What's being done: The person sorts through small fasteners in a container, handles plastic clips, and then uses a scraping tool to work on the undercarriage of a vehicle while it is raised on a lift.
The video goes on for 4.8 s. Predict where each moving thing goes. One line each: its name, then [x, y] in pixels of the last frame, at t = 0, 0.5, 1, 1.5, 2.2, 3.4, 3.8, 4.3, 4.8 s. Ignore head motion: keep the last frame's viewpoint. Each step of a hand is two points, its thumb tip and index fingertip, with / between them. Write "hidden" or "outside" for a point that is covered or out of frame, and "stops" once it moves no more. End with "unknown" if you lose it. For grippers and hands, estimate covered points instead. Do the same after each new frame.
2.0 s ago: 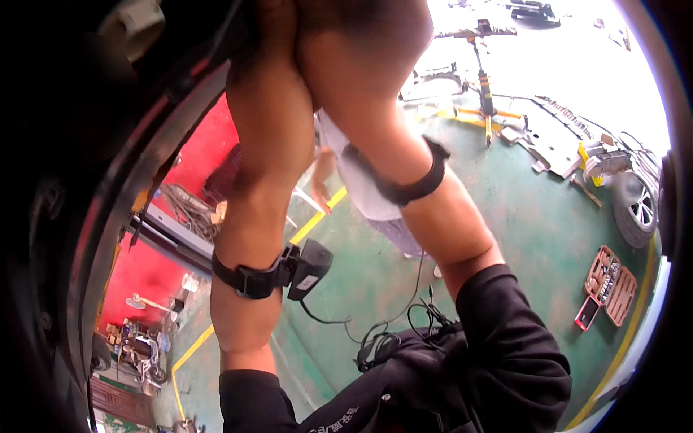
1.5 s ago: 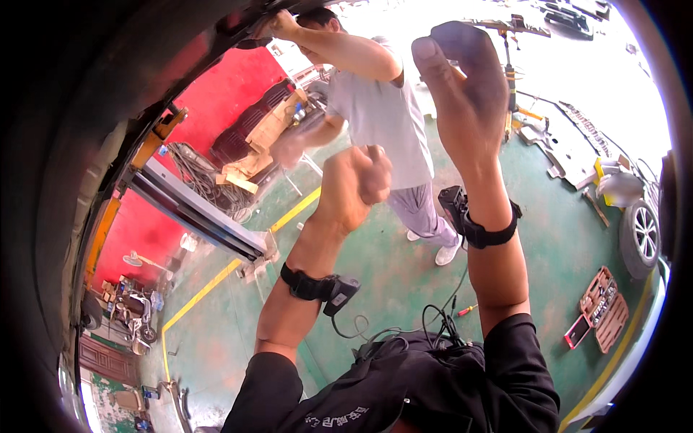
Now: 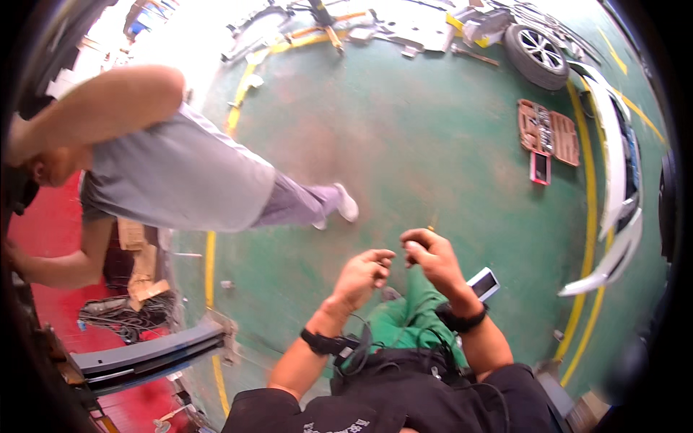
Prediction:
small dark fastener: [404, 245] [421, 129] [373, 29] hidden hidden hidden hidden hidden hidden
left hand: [384, 270]/[393, 255] [369, 151]/[375, 148] [206, 33]/[214, 36] unknown
right hand: [410, 243]/[402, 240] [424, 127]/[420, 126] [376, 26]/[372, 28] [297, 14]/[295, 15] [216, 31]/[216, 33] outside [94, 0]/[95, 0] outside [123, 9]/[118, 16]

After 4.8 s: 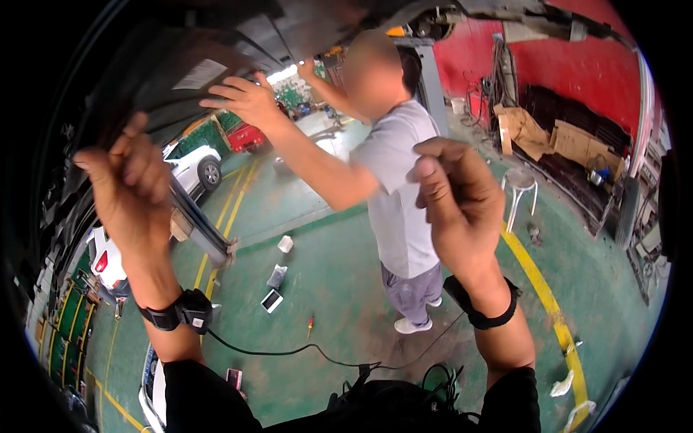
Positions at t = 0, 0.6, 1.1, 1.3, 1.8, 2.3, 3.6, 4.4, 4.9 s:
black plastic underbody shield: [200, 54] [155, 74] [162, 65] stops
small dark fastener: hidden hidden [342, 215] [341, 227] [358, 259] hidden [389, 297] [390, 292] [433, 279]
left hand: [75, 155]/[145, 113] [88, 175]/[124, 146] [256, 205]/[261, 194] [324, 229]/[332, 221] [345, 247]/[356, 258] [359, 250]/[372, 245] [382, 301]/[392, 294] [387, 294]/[391, 292] [423, 277]/[427, 270]
right hand: [422, 158]/[419, 149] [366, 212]/[368, 196] [345, 226]/[342, 211] [356, 232]/[354, 217] [369, 260]/[367, 248] [402, 261]/[401, 255] [394, 288]/[397, 289] [395, 292]/[398, 293] [442, 273]/[437, 273]

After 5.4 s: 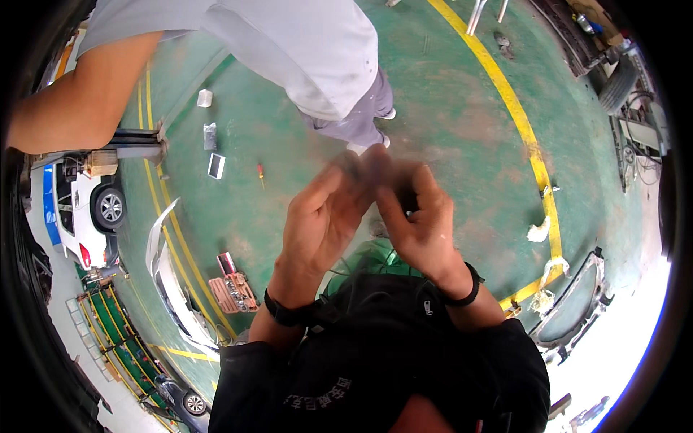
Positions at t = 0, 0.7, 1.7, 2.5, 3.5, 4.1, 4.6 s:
small dark fastener: hidden hidden [336, 184] [299, 154] [228, 102] [230, 75] [167, 47]
left hand: [335, 166]/[359, 155] [325, 192]/[341, 175] [330, 187]/[334, 189] [294, 156]/[298, 157] [224, 112]/[225, 108] [221, 87]/[230, 84] [165, 73]/[170, 69]
right hand: [380, 193]/[389, 180] [405, 180]/[386, 182] [341, 176]/[340, 181] [307, 151]/[295, 152] [229, 94]/[234, 91] [232, 69]/[234, 60] [173, 50]/[174, 52]

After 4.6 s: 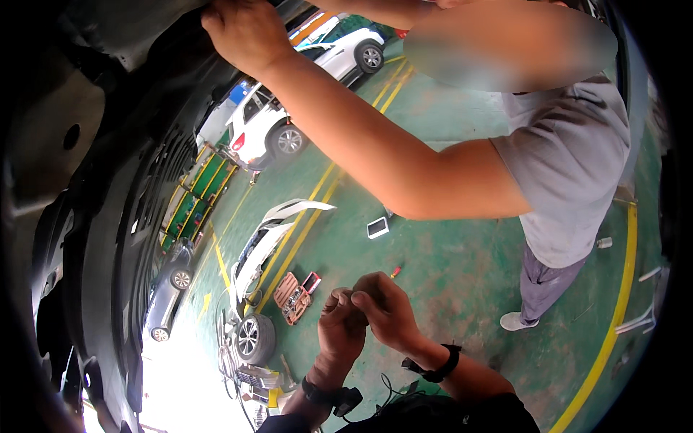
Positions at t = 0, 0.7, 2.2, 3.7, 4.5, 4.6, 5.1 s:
black plastic underbody shield: [125, 173] [125, 173] [151, 110] [107, 187] [107, 205] [109, 202] [112, 195]
small dark fastener: [355, 285] [292, 188] hidden [238, 61] [160, 106] [161, 107] [151, 106]
left hand: [340, 297]/[347, 295] [280, 200]/[285, 186] [143, 106]/[173, 105] [150, 101]/[187, 105] [183, 107]/[192, 118] [188, 108]/[191, 118] [191, 104]/[193, 112]
right hand: [356, 294]/[359, 290] [299, 194]/[300, 187] [269, 12]/[269, 16] [243, 67]/[244, 54] [165, 115]/[164, 97] [166, 114]/[164, 96] [156, 105]/[164, 97]

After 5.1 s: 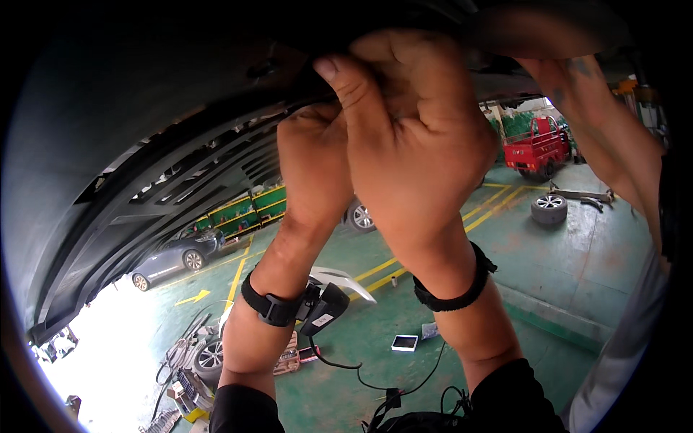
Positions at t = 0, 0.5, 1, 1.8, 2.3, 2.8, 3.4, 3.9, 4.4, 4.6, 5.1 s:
black plastic underbody shield: [179, 146] [179, 148] [185, 146] [193, 146] [193, 148] [165, 135] [171, 128] [175, 129] [152, 143] [154, 140] [209, 131]
left hand: [360, 111]/[353, 125] [371, 113]/[356, 145] [358, 101]/[358, 130] [373, 109]/[367, 133] [361, 115]/[359, 135] [300, 68]/[322, 92] [296, 83]/[319, 92] [319, 61]/[333, 83] [315, 48]/[345, 59] [321, 56]/[343, 66] [373, 232]/[386, 252]
right hand: [337, 62]/[367, 55] [337, 69]/[365, 72] [329, 69]/[351, 73] [334, 67]/[348, 75] [343, 69]/[366, 68] [355, 48]/[384, 58] [343, 73]/[381, 104] [346, 62]/[347, 110] [342, 47]/[329, 76] [336, 53]/[327, 92] [445, 311]/[461, 341]

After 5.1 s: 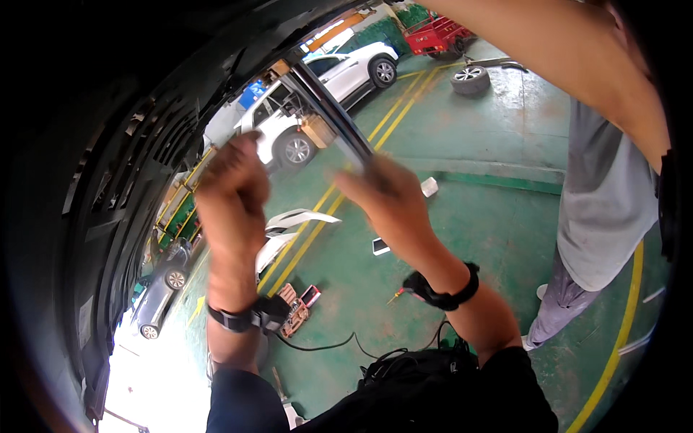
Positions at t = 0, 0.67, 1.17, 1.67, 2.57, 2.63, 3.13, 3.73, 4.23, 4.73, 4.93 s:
small dark fastener: hidden [444, 352] [435, 394] [444, 414] [398, 376] [406, 371] [408, 325] [436, 265] [431, 197] [417, 154] [418, 142]
left hand: [245, 145]/[261, 154] [440, 352]/[447, 350] [432, 385]/[437, 393] [444, 417]/[447, 410] [392, 379]/[395, 373] [388, 375]/[392, 371] [404, 326]/[408, 324] [434, 264]/[435, 266] [429, 198]/[431, 199] [414, 156]/[414, 157] [417, 143]/[417, 143]
right hand: [338, 179]/[374, 201] [458, 345]/[475, 352] [445, 389]/[448, 393] [454, 405]/[442, 407] [413, 369]/[408, 372] [414, 364]/[408, 368] [407, 325]/[407, 327] [440, 261]/[439, 263] [433, 194]/[432, 196] [417, 150]/[416, 153] [420, 141]/[419, 142]

